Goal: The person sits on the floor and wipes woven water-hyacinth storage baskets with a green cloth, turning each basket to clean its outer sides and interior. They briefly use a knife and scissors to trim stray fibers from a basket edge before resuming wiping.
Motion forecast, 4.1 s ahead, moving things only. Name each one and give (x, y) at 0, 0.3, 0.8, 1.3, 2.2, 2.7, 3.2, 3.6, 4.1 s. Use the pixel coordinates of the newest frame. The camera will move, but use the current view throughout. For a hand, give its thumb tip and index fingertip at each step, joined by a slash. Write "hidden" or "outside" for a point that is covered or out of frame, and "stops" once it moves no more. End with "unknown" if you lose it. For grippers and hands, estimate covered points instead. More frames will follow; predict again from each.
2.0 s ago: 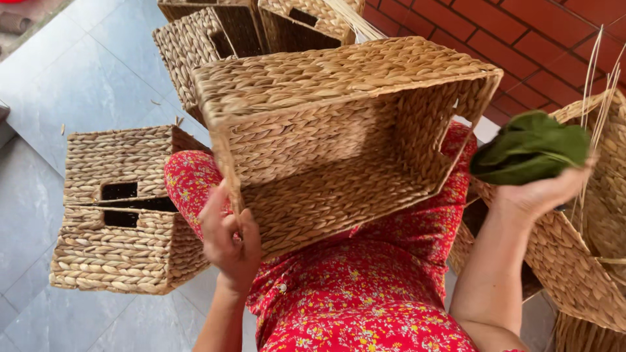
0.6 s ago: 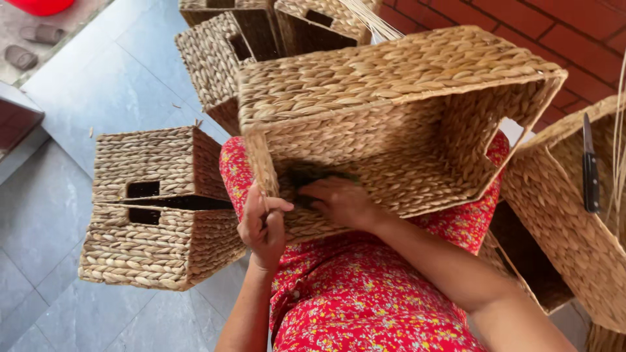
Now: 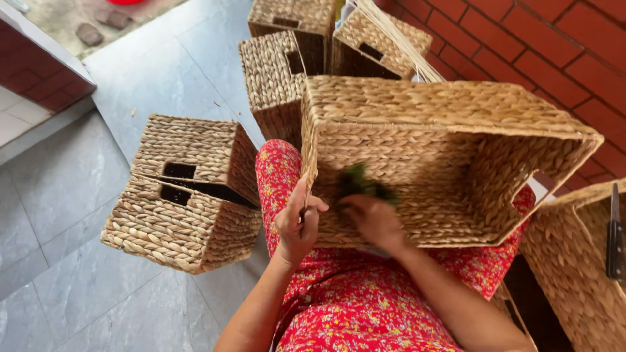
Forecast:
green cloth: (362, 186) (340, 195) (407, 188) (384, 188) (370, 186) (391, 185) (405, 192) (398, 189) (399, 188)
left hand: (308, 204)/(302, 176) (309, 206)/(303, 177) (312, 201)/(307, 173) (312, 201)/(306, 170) stops
right hand: (346, 209)/(345, 201) (353, 219)/(346, 205) (387, 204)/(388, 194) (391, 210)/(388, 197) (378, 206)/(374, 194) (366, 206)/(366, 200) (417, 217)/(442, 224) (371, 208)/(372, 200) (411, 210)/(410, 196)

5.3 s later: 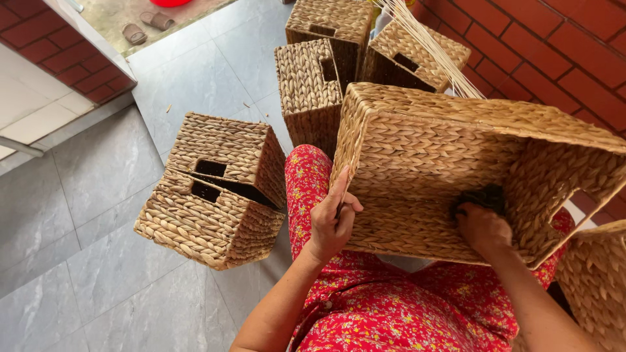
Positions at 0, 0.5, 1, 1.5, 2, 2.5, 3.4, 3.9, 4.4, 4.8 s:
large woven rectangular basket: (471, 176) (470, 178) (472, 173) (473, 175) (472, 172) (474, 174) (474, 174) (462, 183) (456, 181) (455, 180)
green cloth: (480, 201) (364, 198) (462, 203) (379, 207) (441, 204) (401, 196) (391, 195) (453, 199) (392, 138) (497, 152)
right hand: (456, 215)/(462, 205) (361, 220)/(359, 207) (435, 215)/(443, 214) (391, 240)/(384, 225) (410, 219)/(413, 211) (401, 213)/(395, 203) (388, 216)/(383, 197) (465, 179)/(466, 174) (394, 159)/(375, 137) (479, 162)/(504, 141)

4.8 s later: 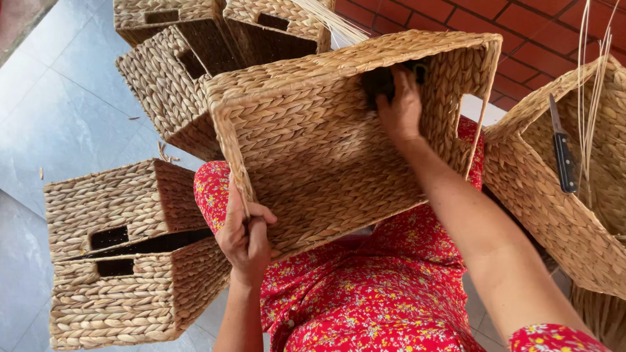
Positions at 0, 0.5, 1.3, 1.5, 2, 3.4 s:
green cloth: (389, 82) (281, 119) (272, 160) (333, 152) (328, 154) (336, 89)
left hand: (253, 218)/(232, 178) (249, 218)/(222, 176) (249, 214)/(222, 172) (250, 214)/(225, 170) stops
right hand: (379, 98)/(391, 69) (305, 155)/(276, 144) (267, 193)/(256, 172) (339, 171)/(320, 155) (300, 168)/(309, 146) (342, 115)/(332, 88)

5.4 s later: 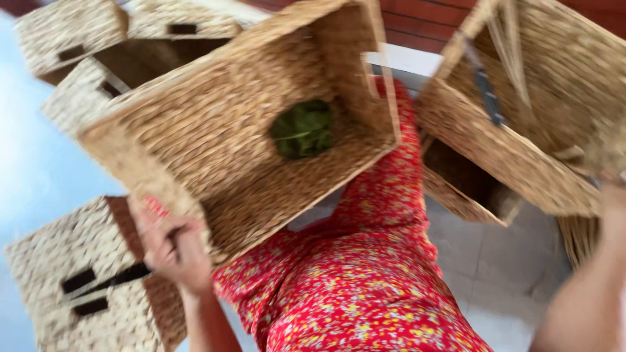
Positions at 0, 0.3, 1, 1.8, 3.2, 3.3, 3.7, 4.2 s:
large woven rectangular basket: (259, 127) (273, 121) (265, 119) (264, 115) (276, 117) (276, 116) (277, 118) (280, 122)
metal scissors: hidden hidden (288, 79) (269, 81) (263, 89) (257, 90) (254, 100) (249, 177)
left hand: (179, 224)/(185, 216) (198, 218)/(152, 190) (208, 219)/(164, 186) (213, 222)/(169, 188) (210, 228)/(165, 196) (210, 228)/(165, 196) (205, 229)/(159, 198) (201, 231)/(158, 206)
right hand: (582, 180)/(614, 161) (531, 167)/(555, 129) (290, 96)/(271, 70) (260, 84)/(246, 68) (257, 96)/(259, 88) (248, 94)/(240, 84) (251, 105)/(237, 90) (248, 184)/(244, 177)

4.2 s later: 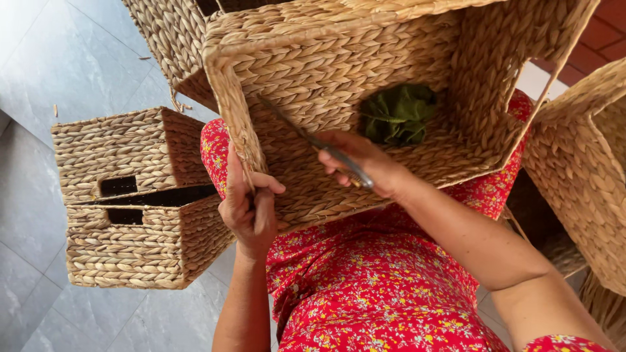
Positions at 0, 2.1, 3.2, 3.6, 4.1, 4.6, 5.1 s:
large woven rectangular basket: (386, 103) (352, 99) (341, 90) (337, 82) (335, 90) (336, 92) (335, 96)
metal scissors: (321, 146) hidden outside outside outside (545, 169) (543, 138)
left hand: (260, 187)/(231, 148) (246, 169)/(213, 135) (238, 172)/(204, 137) (226, 171)/(205, 141) (235, 169)/(200, 138) (237, 176)/(203, 142) (240, 180)/(207, 146)
right hand: (321, 154)/(312, 142) outside outside outside outside (560, 191)/(532, 150) (562, 141)/(534, 126)

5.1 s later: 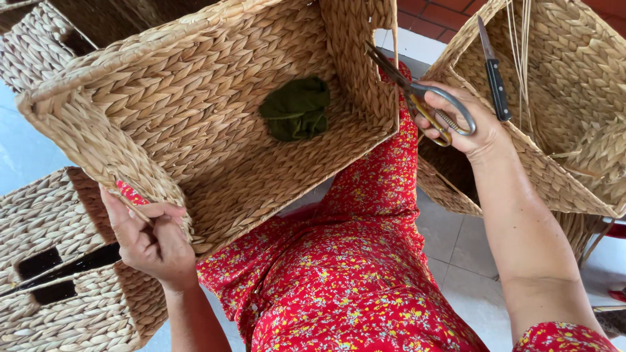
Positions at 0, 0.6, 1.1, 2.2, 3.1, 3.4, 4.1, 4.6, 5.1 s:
large woven rectangular basket: (230, 110) (231, 108) (231, 104) (227, 106) (243, 103) (130, 116) (154, 83) (244, 52) (242, 66)
green cloth: (295, 110) (295, 110) (295, 110) (295, 110) (294, 115) (331, 117) (277, 166) (268, 164) (248, 163)
metal scissors: (419, 96) (415, 87) (421, 133) (598, 169) (586, 169) hidden hidden hidden hidden
left hand: (159, 216)/(105, 194) (157, 216)/(105, 191) (154, 219)/(103, 191) (152, 209)/(100, 192) (148, 198)/(100, 174) outside outside (182, 206)/(110, 192) (166, 196)/(111, 165)
right hand: (432, 94)/(412, 88) (423, 87)/(408, 89) (422, 136)/(407, 118) (605, 171)/outside (306, 122)/(306, 96) (351, 123)/(343, 95) (235, 192)/(230, 164) (218, 179)/(212, 151) (247, 169)/(229, 152)

